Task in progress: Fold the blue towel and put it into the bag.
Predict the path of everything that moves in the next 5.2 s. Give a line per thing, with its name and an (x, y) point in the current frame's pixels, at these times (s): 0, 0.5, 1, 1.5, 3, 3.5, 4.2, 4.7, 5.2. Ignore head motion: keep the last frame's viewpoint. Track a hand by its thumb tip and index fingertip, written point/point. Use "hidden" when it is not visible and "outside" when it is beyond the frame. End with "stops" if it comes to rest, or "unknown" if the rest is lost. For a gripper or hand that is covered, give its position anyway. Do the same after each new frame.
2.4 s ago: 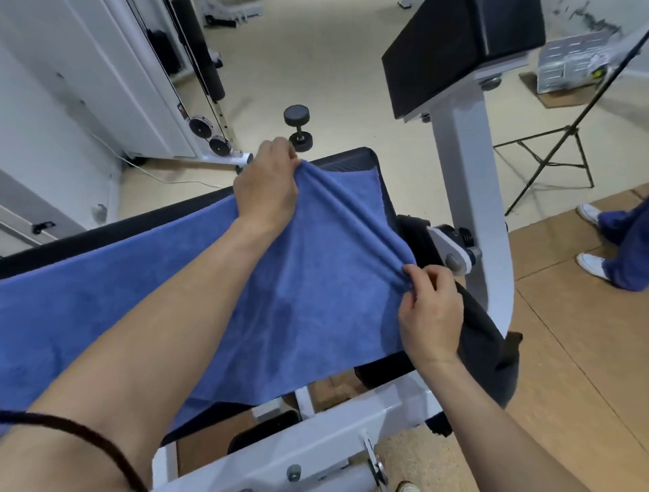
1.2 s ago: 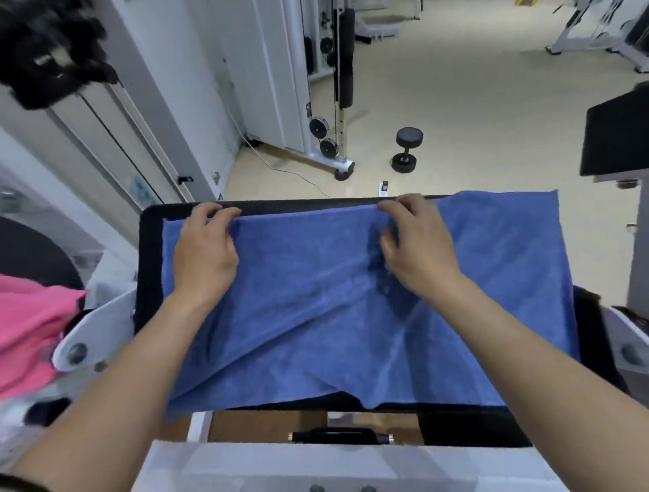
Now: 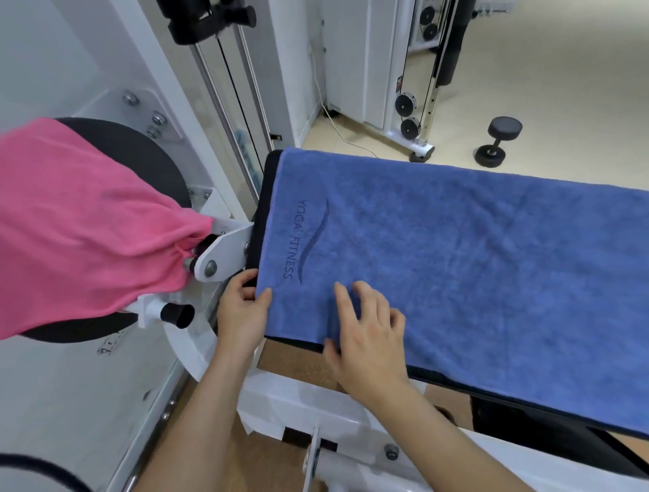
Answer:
blue towel: (487, 274) (482, 276) (547, 289) (619, 317) (540, 298) (462, 280) (470, 284) (482, 283) (483, 285)
left hand: (267, 291)/(261, 273) (289, 196)/(292, 194) (414, 141)/(420, 116) outside (448, 169)/(446, 171) (452, 181)/(457, 175) (560, 180)/(572, 174) (597, 184)/(588, 185) (601, 182)/(600, 176)
right hand: (330, 345)/(342, 291) (301, 294)/(293, 308) (499, 323)/(482, 317) outside (420, 389)/(415, 390) (512, 344)/(521, 323) (552, 364)/(552, 373) (571, 375)/(582, 388) (576, 370)/(586, 378)

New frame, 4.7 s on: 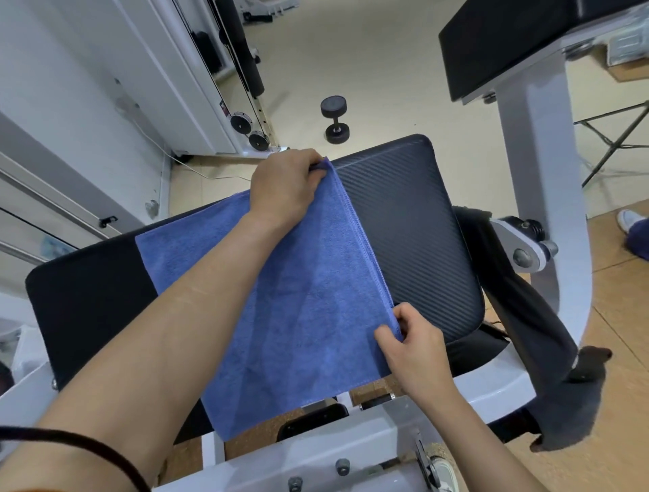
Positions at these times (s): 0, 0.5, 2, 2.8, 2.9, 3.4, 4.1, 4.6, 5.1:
blue towel: (279, 294) (284, 293) (232, 424) (223, 289) (222, 288) (224, 295) (224, 302) (229, 297) (216, 315)
left hand: (320, 165)/(321, 166) (323, 161)/(326, 155) (68, 345)/(76, 340) (79, 231)/(87, 227) (83, 232)/(86, 227) (164, 400)/(147, 400) (150, 427)/(134, 436) (163, 433)/(167, 417) (121, 428)/(123, 418)
right hand: (381, 329)/(390, 335) (386, 320)/(394, 323) (308, 251)/(325, 256) (266, 153)/(277, 154) (261, 153)/(280, 154) (334, 335)/(339, 343) (353, 335)/(358, 336) (361, 346)/(352, 338) (336, 333)/(325, 335)

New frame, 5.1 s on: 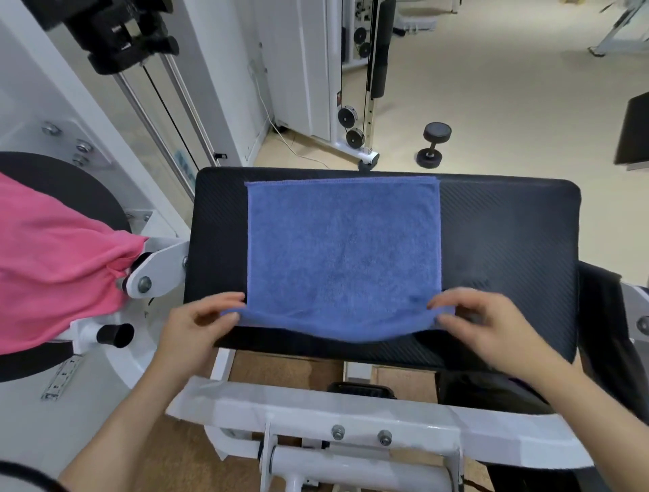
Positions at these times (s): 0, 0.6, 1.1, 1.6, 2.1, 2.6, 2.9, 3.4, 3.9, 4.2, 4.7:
blue towel: (345, 259) (340, 223) (340, 222) (340, 224) (339, 225) (282, 258) (267, 277) (326, 258) (325, 271) (325, 287) (332, 293)
left hand: (236, 313)/(246, 306) (246, 184)/(250, 185) (245, 183)/(226, 173) (324, 235)/(312, 203) (269, 231)/(268, 231) (224, 262)/(215, 251) (213, 285)/(199, 271) (364, 307)/(373, 258) (307, 246)/(320, 222) (305, 284)/(293, 264) (305, 350)/(325, 321)
right hand: (438, 317)/(431, 314) (437, 172)/(433, 174) (434, 179)/(448, 162) (355, 226)/(358, 192) (358, 225)/(358, 191) (290, 248)/(285, 212) (270, 280)/(265, 243) (360, 278)/(350, 268) (358, 270)/(353, 249) (354, 269)/(364, 247) (341, 362)/(341, 316)

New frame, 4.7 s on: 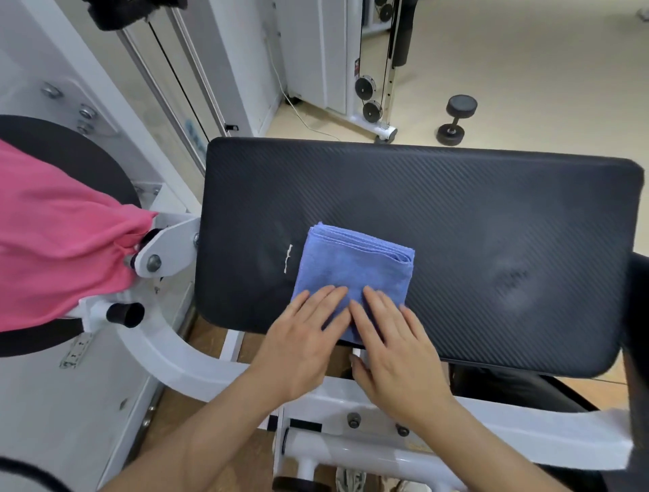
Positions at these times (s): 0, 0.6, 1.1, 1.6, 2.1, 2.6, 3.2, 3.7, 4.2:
blue towel: (353, 279) (355, 280) (357, 306) (352, 303) (360, 291) (506, 369) outside outside outside
black fabric bag: (629, 472) (629, 472) (629, 472) (629, 472) (629, 472) (629, 472) (629, 472) outside outside
left hand: (323, 338)/(343, 308) (323, 318)/(337, 305) (326, 277)/(321, 275) (330, 274)/(314, 278) (349, 331)/(347, 281) (503, 406)/(484, 380) outside outside outside
right hand: (360, 352)/(361, 303) (376, 337)/(367, 312) (397, 301)/(394, 292) (387, 307)/(381, 300) (385, 313)/(378, 281) (525, 355)/(492, 351) outside outside outside

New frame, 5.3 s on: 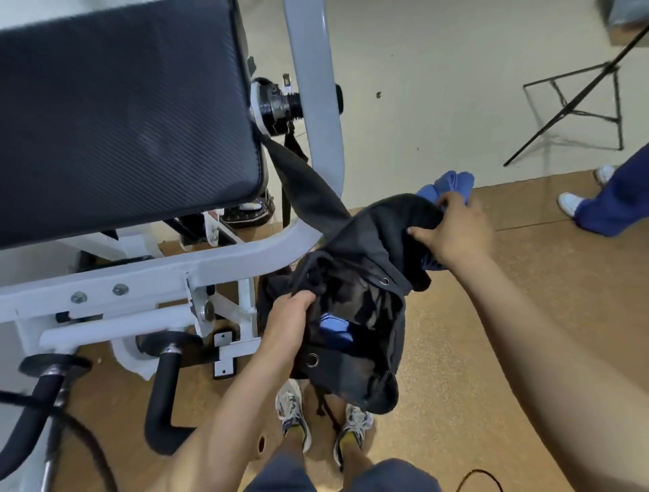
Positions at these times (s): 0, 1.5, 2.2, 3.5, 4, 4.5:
blue towel: (446, 193) (348, 296) (372, 313) (312, 308) (317, 322) (308, 393)
black fabric bag: (350, 314) (301, 425) (318, 385) (321, 347) (307, 347) (263, 370)
left hand: (314, 296)/(323, 310) (301, 305)/(305, 287) (286, 285)/(289, 264) (229, 311)/(246, 306) (267, 272)/(269, 293) (273, 326)/(275, 329)
right hand: (411, 225)/(439, 205) (348, 327)/(372, 290) (392, 358)/(362, 330) (310, 427)/(303, 411) (301, 469)/(299, 449) (231, 433)/(263, 434)

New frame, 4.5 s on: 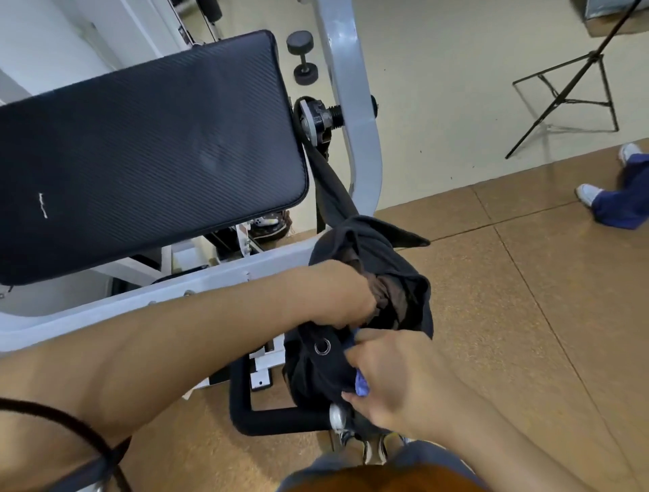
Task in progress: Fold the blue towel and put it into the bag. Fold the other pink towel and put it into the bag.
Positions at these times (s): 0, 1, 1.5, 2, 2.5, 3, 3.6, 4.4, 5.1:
blue towel: (361, 380) (355, 322) (348, 317) (348, 317) (348, 317) (348, 317) (348, 317) hidden hidden
black fabric bag: (355, 330) (328, 352) (311, 332) (338, 309) (359, 302) (366, 303) (368, 290) (254, 379) hidden
left hand: (343, 305)/(343, 308) (272, 349)/(300, 361) (276, 317)/(288, 320) (297, 335)/(285, 337) (284, 378)/(292, 372) (328, 332)/(319, 335) (310, 312)/(298, 275) (145, 399)/(169, 379) outside
right hand: (335, 386)/(366, 380) (342, 313)/(321, 301) (358, 351)/(351, 334) (415, 334)/(425, 348) (432, 332)/(428, 331) (428, 291)/(426, 296) (443, 304)/(430, 304) (208, 362)/(208, 354) outside

